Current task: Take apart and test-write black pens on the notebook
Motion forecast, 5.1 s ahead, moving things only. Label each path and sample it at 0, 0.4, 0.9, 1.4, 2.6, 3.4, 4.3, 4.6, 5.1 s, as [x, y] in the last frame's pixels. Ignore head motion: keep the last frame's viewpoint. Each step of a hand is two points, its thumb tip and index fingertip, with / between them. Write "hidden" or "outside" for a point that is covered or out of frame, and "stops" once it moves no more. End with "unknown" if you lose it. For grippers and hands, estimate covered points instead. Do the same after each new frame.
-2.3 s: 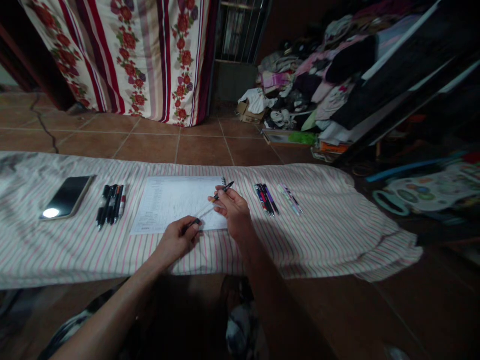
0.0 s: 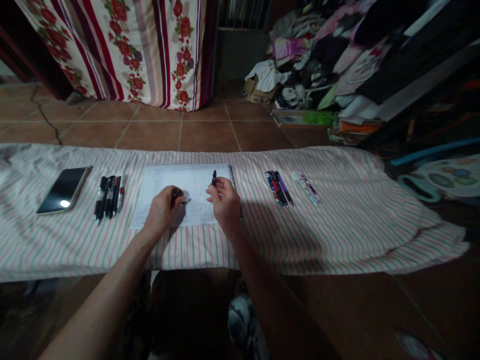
black pen section with ink refill: [214, 180] [215, 185] [215, 185] [215, 184] [215, 185] [205, 191] [203, 186] [202, 187] [198, 189]
black pen barrel: [177, 192] [182, 194] [173, 192] [172, 192] [174, 195] [174, 195] [182, 199] [182, 201] [184, 207]
left hand: [183, 197]/[182, 197] [184, 198]/[184, 200] [180, 194]/[179, 196] [180, 197]/[179, 201] [182, 194]/[182, 203] [172, 193]/[179, 188] [182, 196]/[191, 180] [184, 198]/[195, 194] [186, 202]/[197, 203]
right hand: [212, 187]/[213, 181] [212, 189]/[213, 184] [213, 190]/[215, 185] [213, 191]/[214, 185] [212, 190]/[216, 183] [210, 193]/[211, 189] [204, 189]/[199, 184] [201, 188]/[194, 184] [196, 189]/[191, 189]

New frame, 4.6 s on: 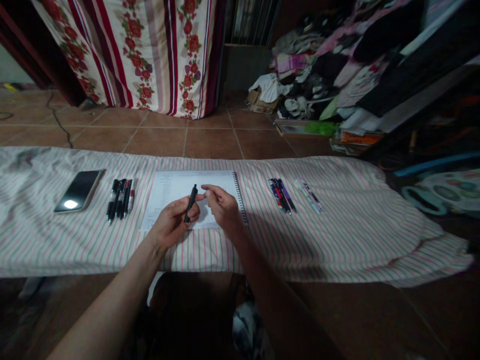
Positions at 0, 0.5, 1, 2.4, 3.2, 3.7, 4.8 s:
left hand: [193, 200]/[203, 197] [196, 204]/[205, 206] [197, 205]/[207, 210] [196, 204]/[205, 207] [197, 202]/[203, 206] [200, 203]/[205, 209] [186, 199]/[189, 199]
right hand: [208, 192]/[201, 188] [204, 193]/[198, 193] [205, 193]/[201, 194] [205, 195]/[202, 192] [204, 195]/[201, 185] [203, 196]/[199, 195] [210, 204]/[214, 199]

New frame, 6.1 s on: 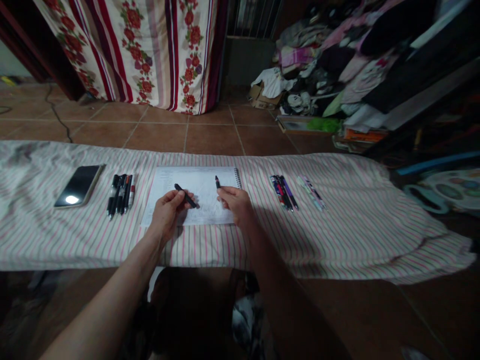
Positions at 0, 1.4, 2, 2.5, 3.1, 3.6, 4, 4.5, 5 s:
black pen barrel: [186, 196] [186, 193] [188, 193] [188, 193] [190, 192] [193, 191] [193, 199] [194, 199] [201, 201]
left hand: [186, 193]/[188, 193] [186, 192]/[185, 195] [188, 193]/[185, 195] [188, 194]/[182, 196] [189, 194]/[184, 195] [193, 195]/[192, 192] [202, 198]/[201, 197] [200, 201]/[201, 193] [204, 200]/[206, 210]
right hand: [217, 190]/[217, 190] [216, 186]/[214, 190] [208, 191]/[206, 193] [206, 191]/[206, 193] [208, 189]/[209, 192] [213, 187]/[213, 189] [210, 190]/[211, 194] [210, 191]/[210, 193] [208, 200]/[210, 197]

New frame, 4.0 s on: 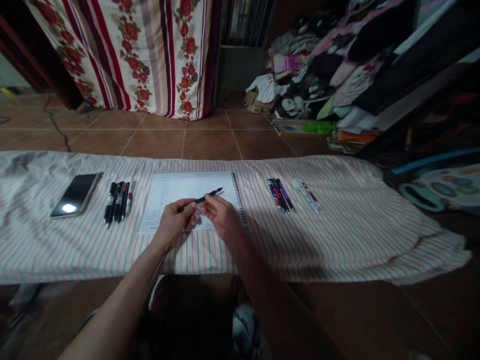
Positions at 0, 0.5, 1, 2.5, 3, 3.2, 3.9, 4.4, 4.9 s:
black pen section with ink refill: [211, 194] [209, 195] [213, 195] [192, 201] [184, 201] [184, 202] [176, 198] stops
black pen barrel: [190, 205] [191, 205] [197, 206] [200, 232] [203, 226] [203, 226] [199, 214] [199, 208] [196, 209]
left hand: [199, 203]/[198, 202] [197, 206]/[198, 199] [201, 205]/[203, 215] [193, 203]/[195, 212] [191, 208]/[192, 205] [191, 208]/[192, 205] [176, 202]/[177, 198] [180, 201]/[181, 197] [182, 202]/[183, 199]
right hand: [206, 195]/[208, 199] [207, 196]/[207, 198] [205, 205]/[207, 202] [192, 206]/[192, 201] [191, 205]/[199, 205] [192, 203]/[200, 203] [192, 216]/[196, 208] [200, 209]/[196, 207] [201, 206]/[197, 209]

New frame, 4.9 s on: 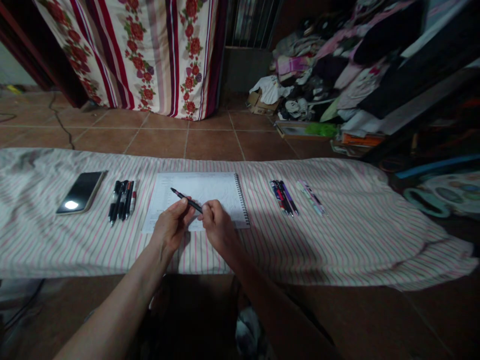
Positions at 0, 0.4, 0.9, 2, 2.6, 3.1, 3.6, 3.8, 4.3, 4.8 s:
right hand: [205, 206]/[201, 210] [202, 206]/[199, 215] [198, 212]/[199, 207] [201, 211]/[195, 209] [198, 214]/[194, 212] [195, 212]/[198, 206] [195, 213]/[193, 211] [193, 216]/[189, 206] [195, 214]/[188, 205] [196, 211]/[197, 207]

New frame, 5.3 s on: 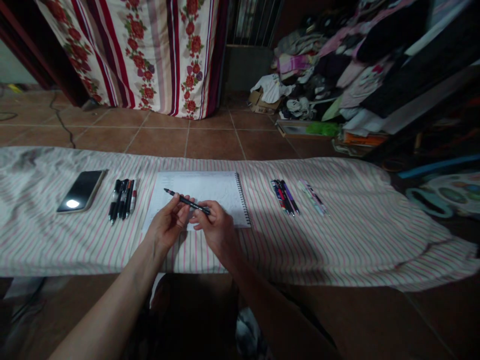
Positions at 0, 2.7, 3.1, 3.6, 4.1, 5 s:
black pen section with ink refill: [176, 195] [182, 194] [203, 203] [211, 203] [213, 201] [216, 196]
black pen barrel: [199, 208] [190, 220] [197, 239] [197, 233] [197, 230] [198, 225]
left hand: [178, 198]/[181, 197] [186, 201]/[189, 198] [205, 212]/[209, 211] [209, 209]/[212, 217] [206, 217]/[210, 210] [210, 214]/[212, 219]
right hand: [196, 210]/[197, 207] [198, 206]/[184, 226] [213, 196]/[199, 200] [214, 195]/[201, 202] [216, 193]/[207, 199] [219, 193]/[209, 194]

